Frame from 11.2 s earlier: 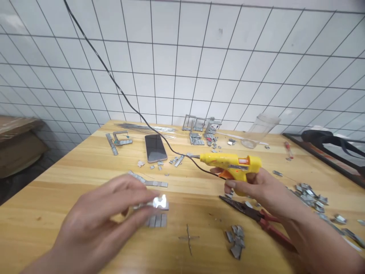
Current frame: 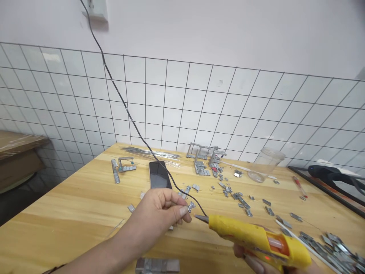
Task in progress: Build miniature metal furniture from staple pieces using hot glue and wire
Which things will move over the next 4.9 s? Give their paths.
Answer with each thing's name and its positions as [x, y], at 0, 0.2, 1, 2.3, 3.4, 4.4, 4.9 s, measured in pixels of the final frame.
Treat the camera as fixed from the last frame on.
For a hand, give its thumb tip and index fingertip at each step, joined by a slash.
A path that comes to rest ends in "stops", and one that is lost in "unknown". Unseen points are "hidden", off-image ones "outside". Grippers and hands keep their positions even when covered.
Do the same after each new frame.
yellow hot glue gun: hidden hidden outside outside outside [218, 218] [222, 214]
small blue and silver piece: [190, 206] [189, 201] [191, 202] [192, 203] [191, 202] outside outside
left hand: [193, 208]/[186, 209] [190, 207]/[185, 206] [189, 204]/[189, 208] [189, 205]/[189, 208] [191, 204]/[190, 207] outside outside

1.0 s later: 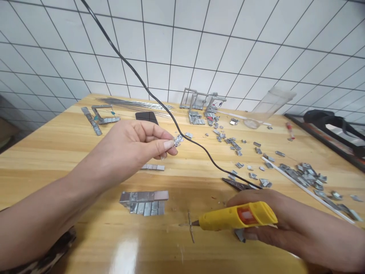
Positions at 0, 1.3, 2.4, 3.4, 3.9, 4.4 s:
yellow hot glue gun: [238, 218] [237, 219] [244, 210] [207, 160] [210, 155] [210, 155]
small blue and silver piece: [178, 141] [178, 141] [178, 140] [198, 209] [214, 244] [216, 246]
left hand: [175, 143]/[176, 147] [175, 144]/[175, 147] [177, 142]/[176, 146] [189, 207]/[191, 222] [199, 240]/[211, 254] [213, 272]/[209, 258]
right hand: [246, 226]/[241, 232] [246, 229]/[242, 233] [247, 220]/[229, 213] [221, 154]/[204, 153] [234, 230]/[234, 239] [215, 252]/[211, 246]

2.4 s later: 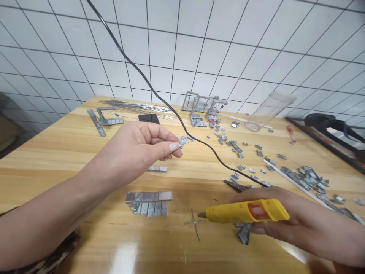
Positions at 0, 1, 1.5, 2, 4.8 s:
yellow hot glue gun: [246, 212] [208, 162] [213, 157] stops
small blue and silver piece: [182, 142] [203, 209] [218, 243] [220, 246] [197, 222]
left hand: [182, 144]/[180, 148] [194, 206]/[196, 221] [203, 239]/[215, 254] [218, 269]/[214, 257] unknown
right hand: [250, 221]/[232, 214] [223, 156]/[207, 155] [238, 230]/[237, 239] [219, 252]/[214, 246] [204, 220]/[199, 222]

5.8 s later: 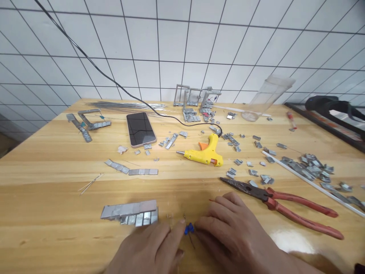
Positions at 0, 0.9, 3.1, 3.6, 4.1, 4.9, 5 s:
small blue and silver piece: [189, 228] [188, 230] [186, 240] stops
left hand: [175, 246]/[182, 225] [165, 236]/[184, 225] unknown
right hand: [199, 225]/[198, 234] [198, 230]/[189, 225] [193, 240]/[204, 252] [196, 244]/[194, 247] [203, 248]/[197, 248] [203, 249]/[197, 253] [202, 250]/[197, 254]

